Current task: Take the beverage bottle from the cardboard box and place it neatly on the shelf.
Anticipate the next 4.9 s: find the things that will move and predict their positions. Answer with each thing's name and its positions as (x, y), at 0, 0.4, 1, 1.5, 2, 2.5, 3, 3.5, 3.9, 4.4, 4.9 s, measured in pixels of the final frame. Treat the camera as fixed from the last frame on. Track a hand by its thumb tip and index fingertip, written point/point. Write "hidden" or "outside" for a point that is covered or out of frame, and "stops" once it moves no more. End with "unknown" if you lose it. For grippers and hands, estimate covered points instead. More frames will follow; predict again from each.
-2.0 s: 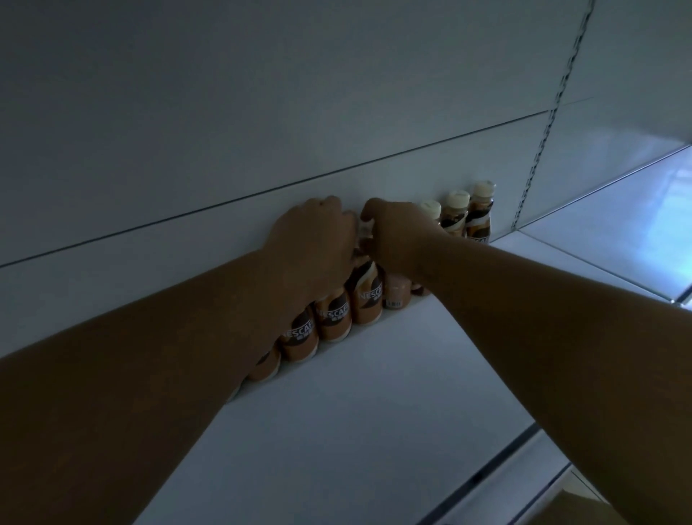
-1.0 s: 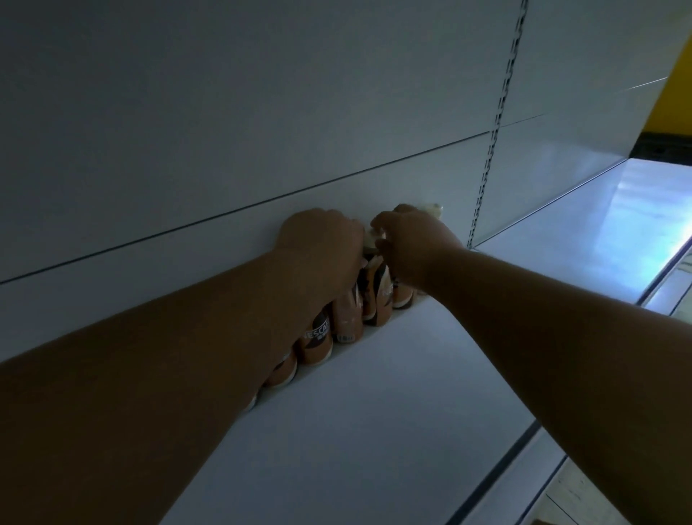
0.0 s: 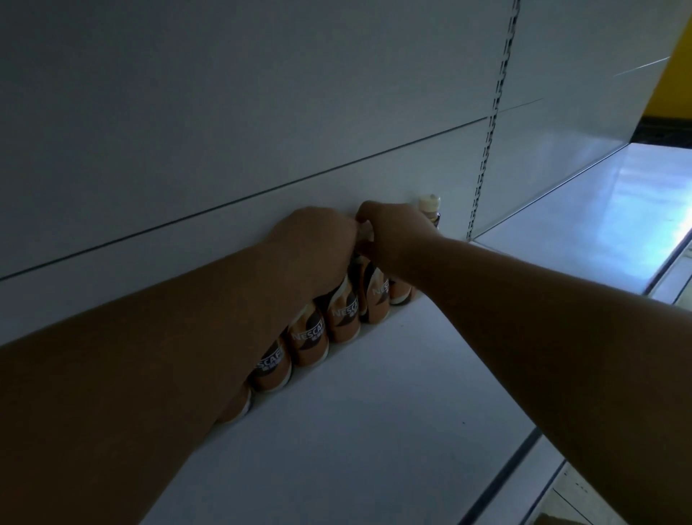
Nescafe coffee bottle: (400, 286) (400, 286) (400, 286) (399, 262) (410, 265) (402, 265) (401, 265) (403, 265) (406, 264) (400, 254) (400, 254)
Nescafe coffee bottle: (429, 219) (429, 219) (429, 219) (432, 245) (440, 247) (432, 248) (429, 249) (428, 249) (430, 250) (426, 243) (426, 243)
left hand: (346, 243)/(346, 236) (345, 241)/(348, 235) (361, 239)/(360, 231) (404, 220)/(406, 207) (430, 220)/(417, 210) (423, 225)/(416, 209) (419, 226)/(410, 213) (417, 224)/(410, 217) (422, 218)/(409, 202) (329, 338)/(322, 328) (174, 481)/(165, 490)
right hand: (364, 238)/(360, 223) (362, 238)/(358, 220) (361, 229)/(374, 206) (425, 210)/(419, 179) (439, 206)/(434, 188) (425, 212)/(415, 190) (425, 217)/(425, 189) (427, 215)/(426, 189) (423, 218)/(428, 181) (363, 293)/(362, 262) (218, 426)/(228, 404)

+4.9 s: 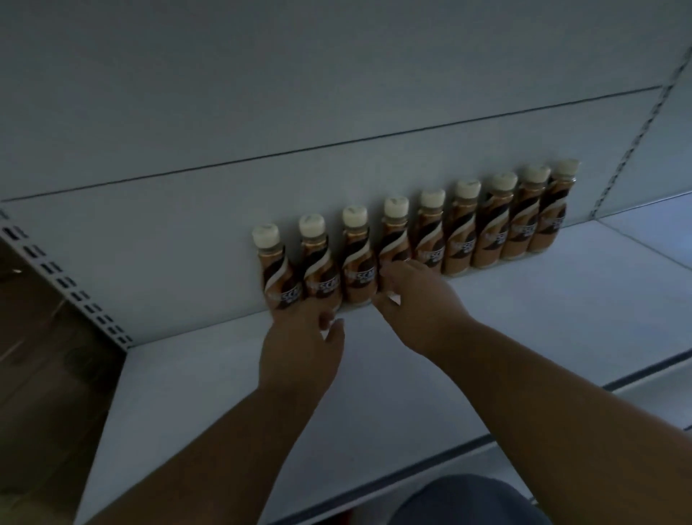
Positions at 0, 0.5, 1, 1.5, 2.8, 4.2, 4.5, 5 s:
left hand: (337, 317)/(330, 321) (297, 296)/(265, 290) (314, 310)/(292, 298) (372, 310)/(380, 272) (438, 298)/(427, 291) (487, 274)/(489, 263) (556, 218)/(542, 210) (549, 200)/(551, 197)
right hand: (373, 289)/(376, 280) (315, 304)/(325, 273) (354, 295)/(349, 288) (406, 282)/(400, 258) (470, 259)/(474, 232) (526, 245)/(508, 236) (546, 247)/(529, 236) (540, 242)/(528, 237)

